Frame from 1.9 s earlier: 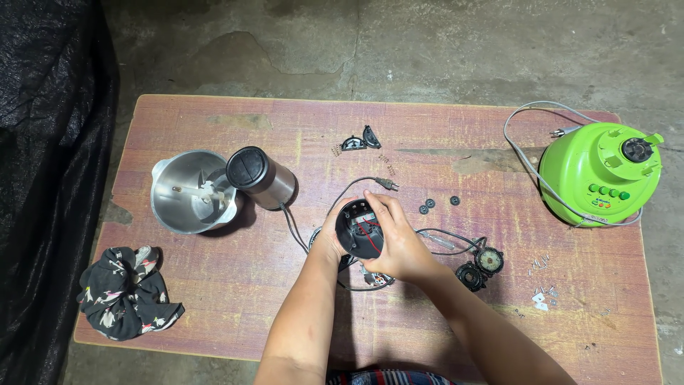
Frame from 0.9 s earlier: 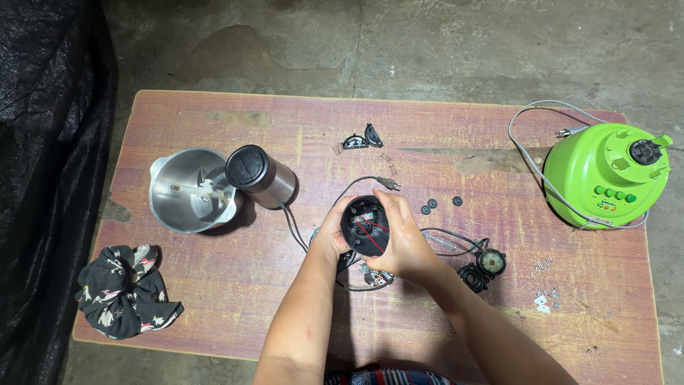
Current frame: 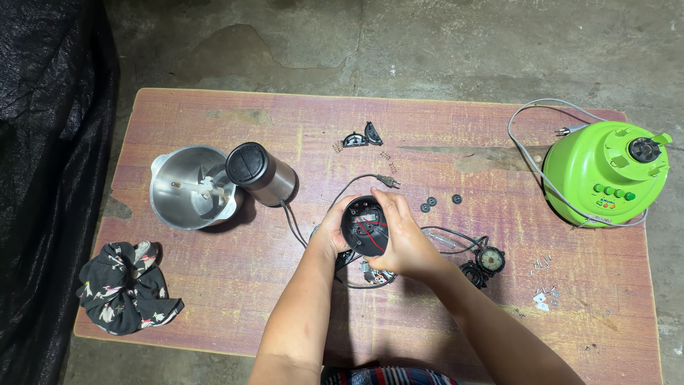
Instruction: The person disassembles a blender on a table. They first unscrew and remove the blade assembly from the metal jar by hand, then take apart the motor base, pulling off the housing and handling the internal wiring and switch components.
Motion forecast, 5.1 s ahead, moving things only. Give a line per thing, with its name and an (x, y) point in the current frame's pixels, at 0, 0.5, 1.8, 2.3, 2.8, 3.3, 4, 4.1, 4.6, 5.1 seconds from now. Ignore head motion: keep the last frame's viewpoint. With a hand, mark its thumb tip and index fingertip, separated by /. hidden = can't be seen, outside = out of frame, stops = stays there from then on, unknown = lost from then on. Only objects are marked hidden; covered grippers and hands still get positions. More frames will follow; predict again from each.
black cylindrical motor housing with red wires: (364, 226) (367, 220) (373, 228) (377, 235) (378, 235) (378, 227) (395, 238) (393, 241) (393, 249) (388, 237)
left hand: (361, 192)/(373, 200) (360, 193)/(375, 199) (357, 197)/(380, 205) (359, 208)/(378, 214) (358, 205)/(380, 204) (360, 206)/(379, 201) (371, 213)/(393, 206) (367, 216)/(391, 209) (365, 225)/(387, 214) (367, 213)/(393, 206)
right hand: (366, 253)/(375, 189) (367, 252)/(377, 182) (370, 271)/(379, 190) (371, 280)/(382, 198) (376, 282)/(382, 200) (376, 274)/(388, 190) (410, 289)/(414, 206) (407, 287)/(410, 212) (407, 298)/(403, 223) (398, 280)/(425, 213)

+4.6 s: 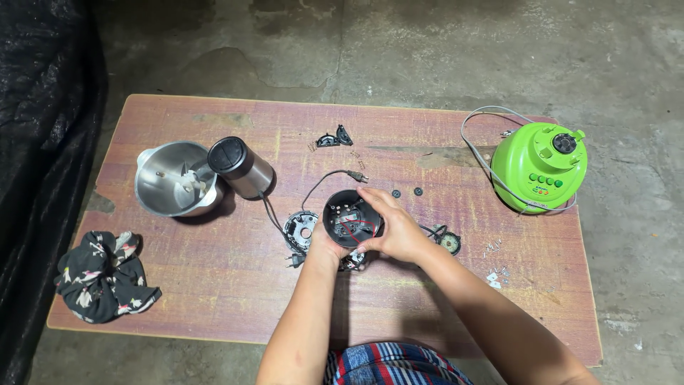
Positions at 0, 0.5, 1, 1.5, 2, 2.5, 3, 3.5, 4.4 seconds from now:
black cylindrical motor housing with red wires: (352, 218) (348, 210) (346, 205) (344, 206) (370, 221) (365, 224) (361, 226) (365, 227) (368, 231)
wired switch assembly with black cord: (354, 261) (354, 261) (354, 261) (345, 255) (379, 262) (378, 269) stops
left hand: (331, 203)/(349, 192) (333, 195)/(355, 187) (337, 187)/(354, 185) (331, 193)/(351, 190) (361, 202)/(381, 204) (354, 207)/(374, 206) (349, 211)/(369, 204) (351, 212)/(371, 206) (352, 208)/(376, 207)
right hand: (361, 255)/(357, 190) (354, 240)/(376, 183) (353, 264)/(370, 231) (329, 257)/(345, 225) (365, 265)/(383, 232) (406, 250)/(419, 239) (358, 258)/(372, 197) (360, 266)/(376, 199) (362, 264)/(382, 196)

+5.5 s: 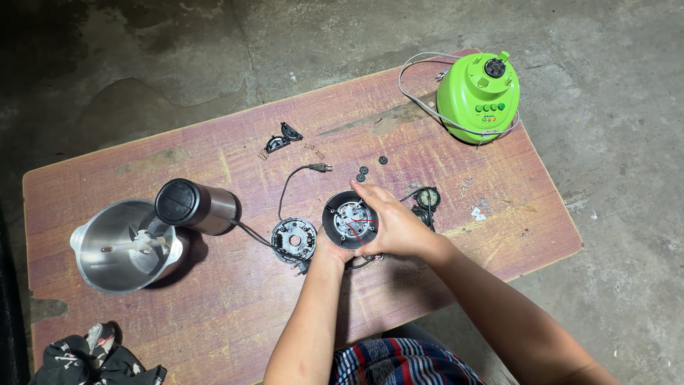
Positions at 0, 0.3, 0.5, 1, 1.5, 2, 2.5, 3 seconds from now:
black cylindrical motor housing with red wires: (351, 219) (361, 216) (364, 212) (374, 197) (374, 198) (373, 199) (369, 203) (368, 206)
small metal screw: hidden hidden hidden hidden (505, 191) (490, 181) (432, 157) (390, 186)
left hand: (338, 200)/(356, 190) (339, 199)/(358, 191) (351, 191)/(371, 187) (366, 179)/(383, 175) (368, 176)/(383, 176) (364, 182)/(379, 175) (356, 186)/(370, 178) (353, 186)/(370, 180)
right hand: (359, 258)/(354, 181) (367, 255)/(372, 177) (395, 231)/(410, 179) (497, 210)/(498, 207) (498, 188)/(505, 187) (487, 178)/(491, 176) (440, 158)/(437, 153) (398, 185)/(392, 183)

